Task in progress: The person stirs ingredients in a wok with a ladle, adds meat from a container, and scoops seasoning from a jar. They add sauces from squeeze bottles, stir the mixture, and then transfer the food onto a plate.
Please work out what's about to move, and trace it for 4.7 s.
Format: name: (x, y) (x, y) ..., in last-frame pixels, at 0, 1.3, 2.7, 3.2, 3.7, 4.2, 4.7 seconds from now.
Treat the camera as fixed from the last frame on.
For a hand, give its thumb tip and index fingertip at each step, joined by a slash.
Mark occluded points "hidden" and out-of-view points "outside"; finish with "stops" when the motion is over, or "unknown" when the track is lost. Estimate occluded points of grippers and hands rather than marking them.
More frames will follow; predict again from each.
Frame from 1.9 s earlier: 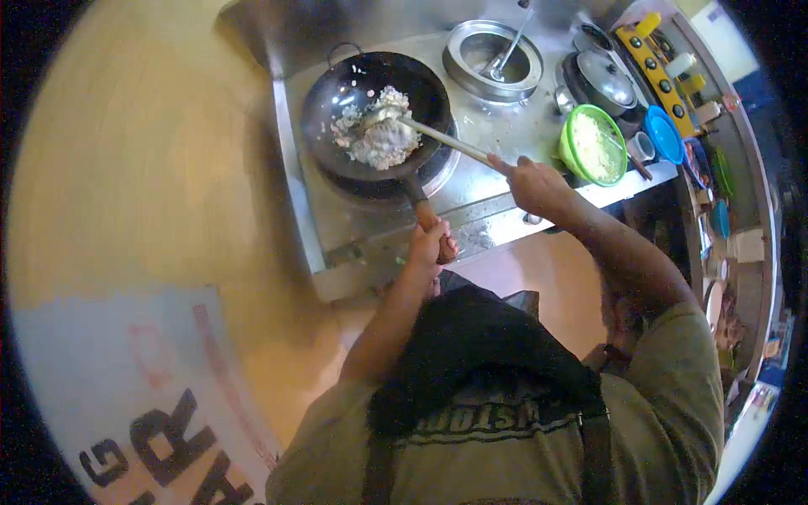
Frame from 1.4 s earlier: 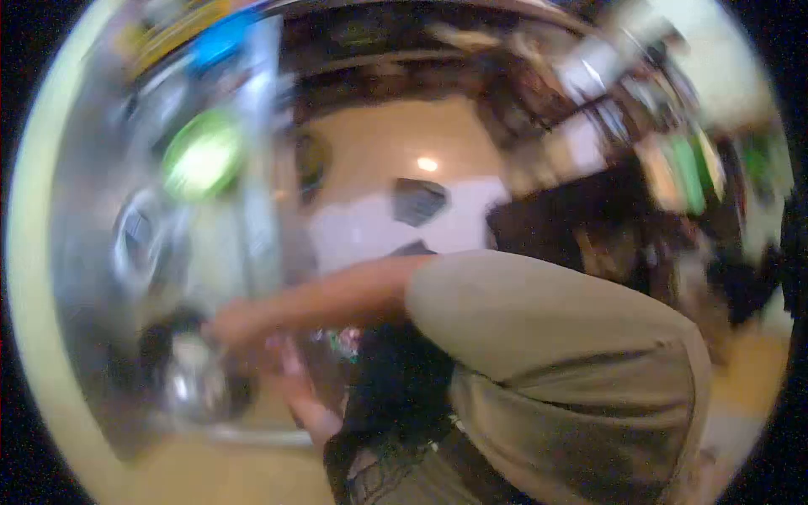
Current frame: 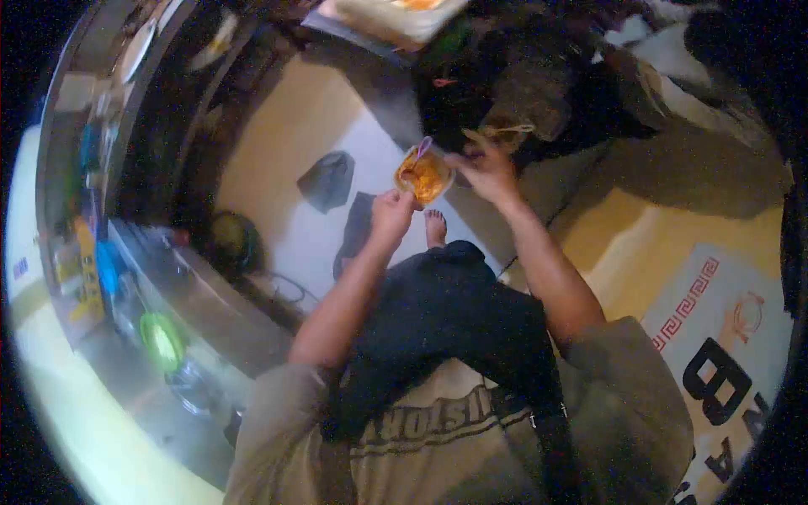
long-handled metal ladle: hidden (264, 448) (264, 448) (264, 448) (264, 448) (250, 442) (232, 450)
small plastic tub of orange paste: (423, 177) (215, 441) (310, 451) (427, 275) hidden hidden hidden
small purple spoon: (422, 150) (203, 435) (247, 458) (430, 284) hidden hidden hidden
left hand: (408, 192)/(413, 201) (221, 442)/(223, 437) (309, 446)/(307, 439) (404, 278)/(405, 275) (445, 193)/(449, 197) (368, 349)/(366, 343) (298, 383)/(291, 379)
right hand: (449, 150)/(461, 134) (194, 428)/(196, 424) (241, 456)/(239, 458) (395, 390)/(413, 391) (285, 461)/(275, 459) (241, 425)/(242, 422) (196, 424)/(210, 437)

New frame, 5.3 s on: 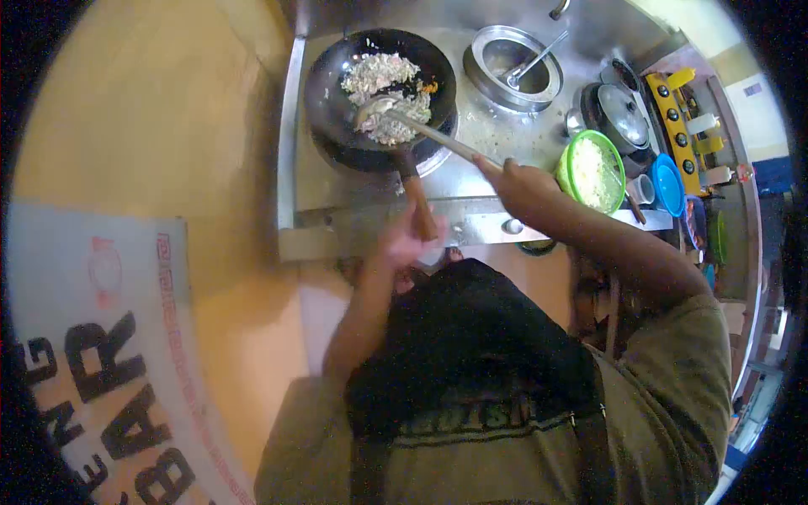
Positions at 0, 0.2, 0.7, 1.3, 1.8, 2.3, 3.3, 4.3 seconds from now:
long-handled metal ladle: (427, 131) (459, 89) (433, 79) (471, 106) (413, 107) (408, 121) (392, 117) (436, 143)
left hand: (416, 207)/(429, 215) (449, 190)/(448, 203) (418, 192)/(420, 203) (429, 192)/(426, 201) (418, 209)/(414, 214) (416, 201)/(412, 209) (409, 196)/(405, 205) (415, 207)/(411, 212)
right hand: (500, 176)/(479, 148) (548, 118)/(517, 101) (480, 124)/(468, 99) (555, 143)/(527, 118) (443, 145)/(442, 127) (468, 162)/(456, 139) (444, 167)/(432, 136) (493, 200)/(477, 170)

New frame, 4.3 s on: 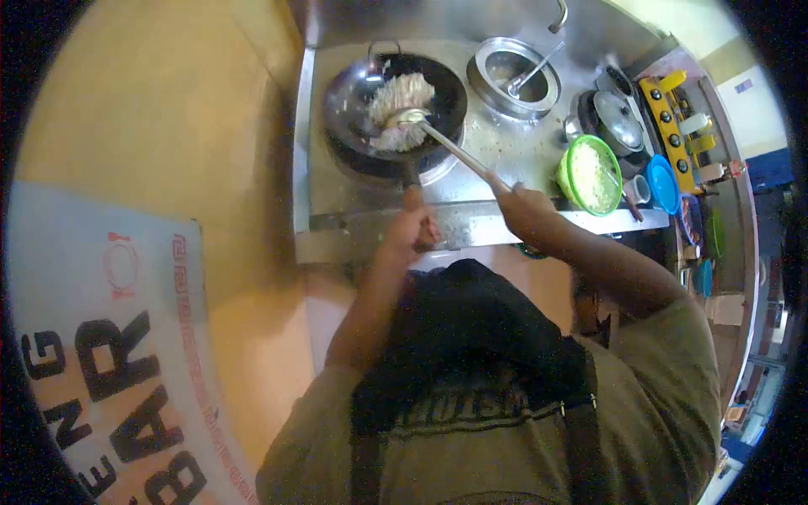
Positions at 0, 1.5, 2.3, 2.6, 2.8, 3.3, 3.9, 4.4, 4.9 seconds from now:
long-handled metal ladle: (451, 148) (433, 137) (405, 119) (469, 120) (475, 119) (418, 99) (464, 117) (436, 112) (435, 116)
left hand: (430, 208)/(427, 212) (421, 196)/(419, 203) (427, 200)/(425, 205) (451, 206)/(447, 211) (443, 200)/(440, 205) (425, 205)/(422, 205) (439, 204)/(438, 205) (426, 199)/(422, 199) (425, 203)/(421, 203)
right hand: (503, 199)/(488, 172) (483, 173)/(466, 147) (451, 157)/(434, 132) (558, 147)/(523, 125) (546, 152)/(524, 130) (459, 133)/(443, 110) (534, 144)/(507, 126) (466, 133)/(459, 121) (482, 144)/(480, 135)

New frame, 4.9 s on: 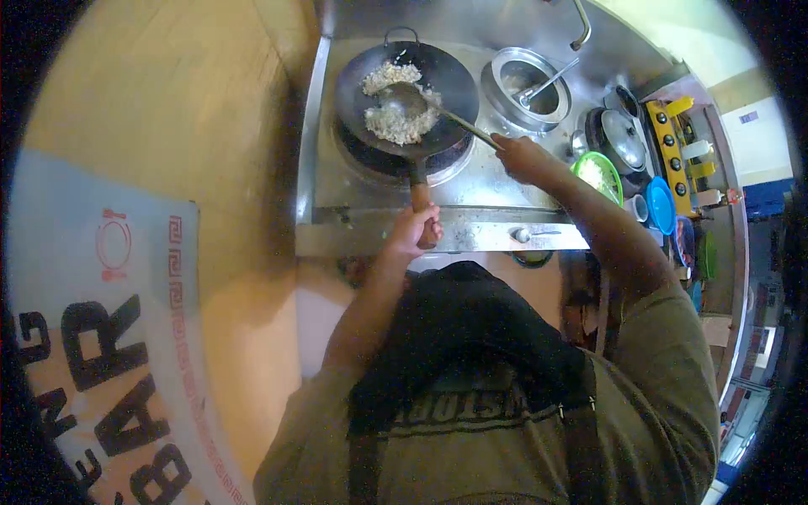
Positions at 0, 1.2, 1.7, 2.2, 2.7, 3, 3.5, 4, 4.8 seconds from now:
black wok with wooden handle: (408, 100) (407, 99) (407, 98) (411, 106) (410, 102) (417, 114) (410, 102) stops
long-handled metal ladle: (454, 120) (443, 117) (428, 109) (494, 154) (446, 95) (476, 133) (483, 101) (461, 142) (462, 123)
left hand: (436, 206)/(431, 205) (433, 205)/(430, 206) (430, 198)/(428, 207) (459, 202)/(455, 209) (443, 205)/(441, 213) (472, 211)/(468, 222) (447, 207)/(444, 209) (446, 211)/(445, 217) (420, 237)/(437, 235)
right hand: (498, 152)/(496, 143) (470, 149)/(464, 139) (468, 147)/(451, 120) (549, 199)/(525, 170) (477, 136)/(471, 110) (540, 177)/(519, 152) (519, 146)/(512, 125) (512, 179)/(496, 154) (493, 151)/(488, 141)

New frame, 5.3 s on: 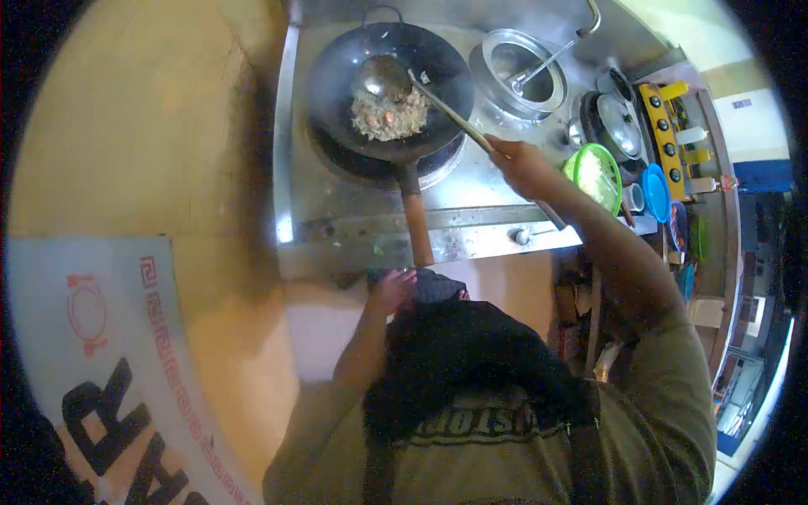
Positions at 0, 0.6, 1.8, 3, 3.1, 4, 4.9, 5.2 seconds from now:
long-handled metal ladle: (451, 115) (459, 131) (514, 166) (436, 151) (425, 156) (326, 133) (353, 144) (361, 147)
translucent grey squeeze bottle: (701, 186) (701, 186) (698, 186) (462, 57) (455, 54) (433, 44) (468, 64) (473, 65)
left hand: (404, 281)/(410, 269) (397, 269)/(410, 271) (549, 272)/(547, 279) (478, 204)/(471, 200) (467, 218)/(458, 213) (324, 246)/(315, 220) (361, 260)/(343, 242) (371, 265)/(359, 256)
right hand: (491, 150)/(483, 126) (526, 183)/(507, 150) (690, 192)/(691, 192) (483, 60)/(472, 45) (477, 58)/(466, 43) (447, 36)/(441, 28) (481, 62)/(476, 51) (476, 61)/(479, 56)

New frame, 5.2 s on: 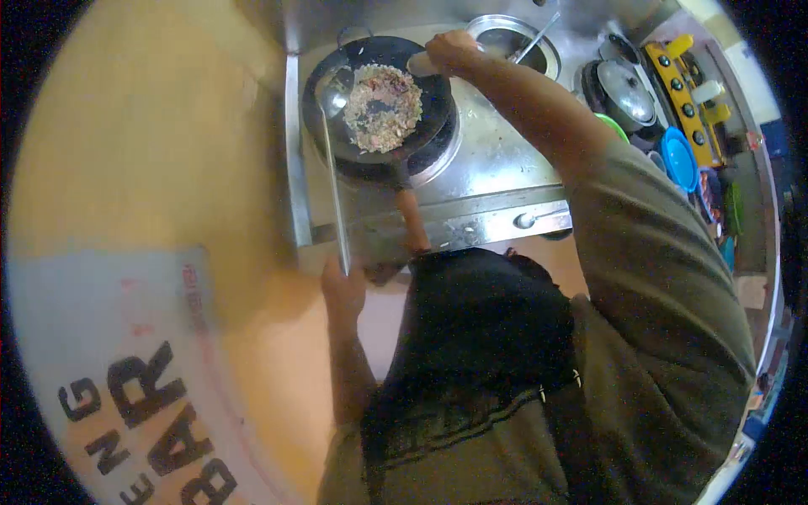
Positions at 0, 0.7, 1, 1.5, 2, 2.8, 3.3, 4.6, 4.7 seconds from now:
long-handled metal ladle: (332, 159) (360, 161) (423, 148) (509, 136) (532, 122) (381, 164) (344, 187) (411, 137) (410, 136)
translucent grey squeeze bottle: (433, 62) (556, 106) (719, 149) (722, 141) stops
white squeeze bottle: (707, 92) (707, 92) (707, 92) (707, 92) (701, 92) (465, 54) (468, 69) (554, 147) (558, 145)
left hand: (356, 256)/(347, 249) (395, 245)/(375, 240) (444, 218)/(420, 218) (510, 187)/(484, 191) (524, 189)/(520, 185) (403, 250)/(393, 245) (369, 265)/(360, 257) (461, 202)/(451, 204) (465, 194)/(453, 196)
right hand: (436, 57)/(440, 51) (566, 132)/(545, 104) (710, 153)/(713, 143) (717, 136)/(726, 142) (693, 78)/(706, 89) (481, 53)/(471, 42) (490, 78)/(482, 64) (533, 161)/(544, 150) (519, 173)/(519, 169)

